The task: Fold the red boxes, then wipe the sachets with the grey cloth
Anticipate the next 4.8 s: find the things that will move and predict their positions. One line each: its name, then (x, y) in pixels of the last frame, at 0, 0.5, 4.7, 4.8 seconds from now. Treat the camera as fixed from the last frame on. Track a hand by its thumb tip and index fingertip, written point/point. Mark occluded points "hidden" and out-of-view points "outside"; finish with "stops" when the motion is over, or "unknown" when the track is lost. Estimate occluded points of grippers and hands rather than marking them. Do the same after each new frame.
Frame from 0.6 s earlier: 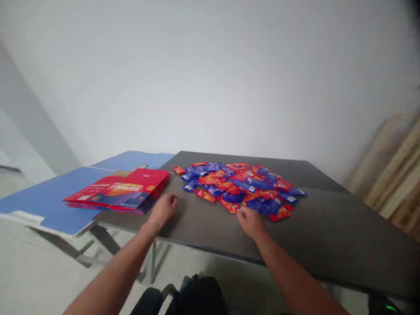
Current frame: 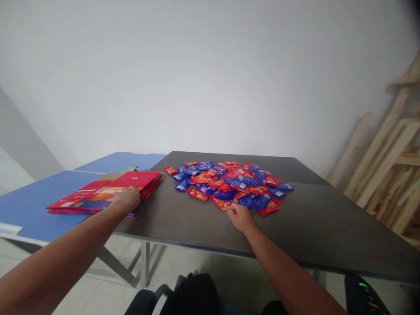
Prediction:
red cardboard box: (107, 191) (146, 153) (237, 184) (236, 184)
left hand: (141, 195)/(134, 189) (149, 182)/(152, 165) (207, 203)/(214, 190) (205, 201)/(212, 188)
right hand: (229, 208)/(234, 215) (230, 206)/(235, 214) (282, 199)/(270, 191) (279, 203)/(269, 196)

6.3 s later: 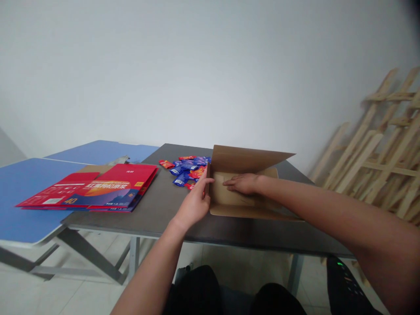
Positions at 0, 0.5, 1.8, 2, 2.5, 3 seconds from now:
left hand: (206, 196)/(216, 182) (203, 197)/(212, 189) (206, 191)/(204, 181) (205, 191)/(204, 181) (204, 190)/(204, 180) (207, 193)/(207, 185)
right hand: (231, 191)/(224, 189) (238, 196)/(228, 195) (243, 193)/(230, 189) (255, 189)/(244, 189) (281, 225)/(266, 215) (281, 224)/(264, 217)

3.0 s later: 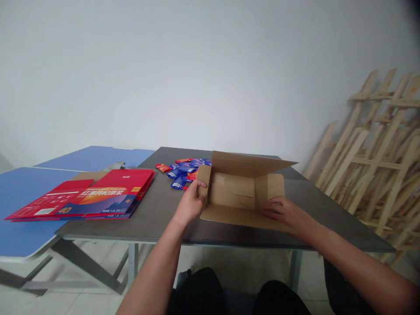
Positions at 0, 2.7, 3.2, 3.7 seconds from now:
red cardboard box: (241, 191) (196, 139) (201, 140) (203, 140)
right hand: (278, 222)/(262, 215) (206, 148)/(206, 147) (208, 148)/(210, 144) unknown

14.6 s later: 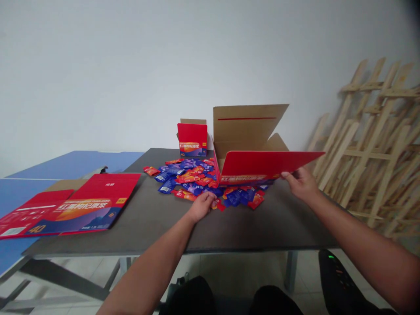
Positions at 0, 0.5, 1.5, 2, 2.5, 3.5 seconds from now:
red cardboard box: (253, 156) (239, 130) (222, 138) (224, 137) stops
left hand: (215, 195)/(216, 199) (217, 212)/(218, 216) (217, 223)/(216, 225) (217, 222)/(217, 225) (217, 216)/(216, 219) (210, 196)/(209, 201)
right hand: (282, 172)/(282, 172) (259, 142)/(262, 144) (236, 144)/(236, 144) unknown

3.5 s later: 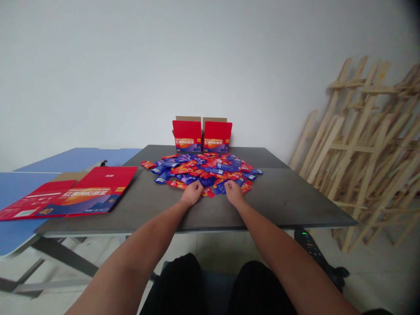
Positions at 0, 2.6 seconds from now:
red cardboard box: (75, 193) (199, 163)
left hand: (201, 186)/(200, 190) (170, 172)/(167, 165)
right hand: (226, 184)/(224, 188) (242, 179)/(236, 174)

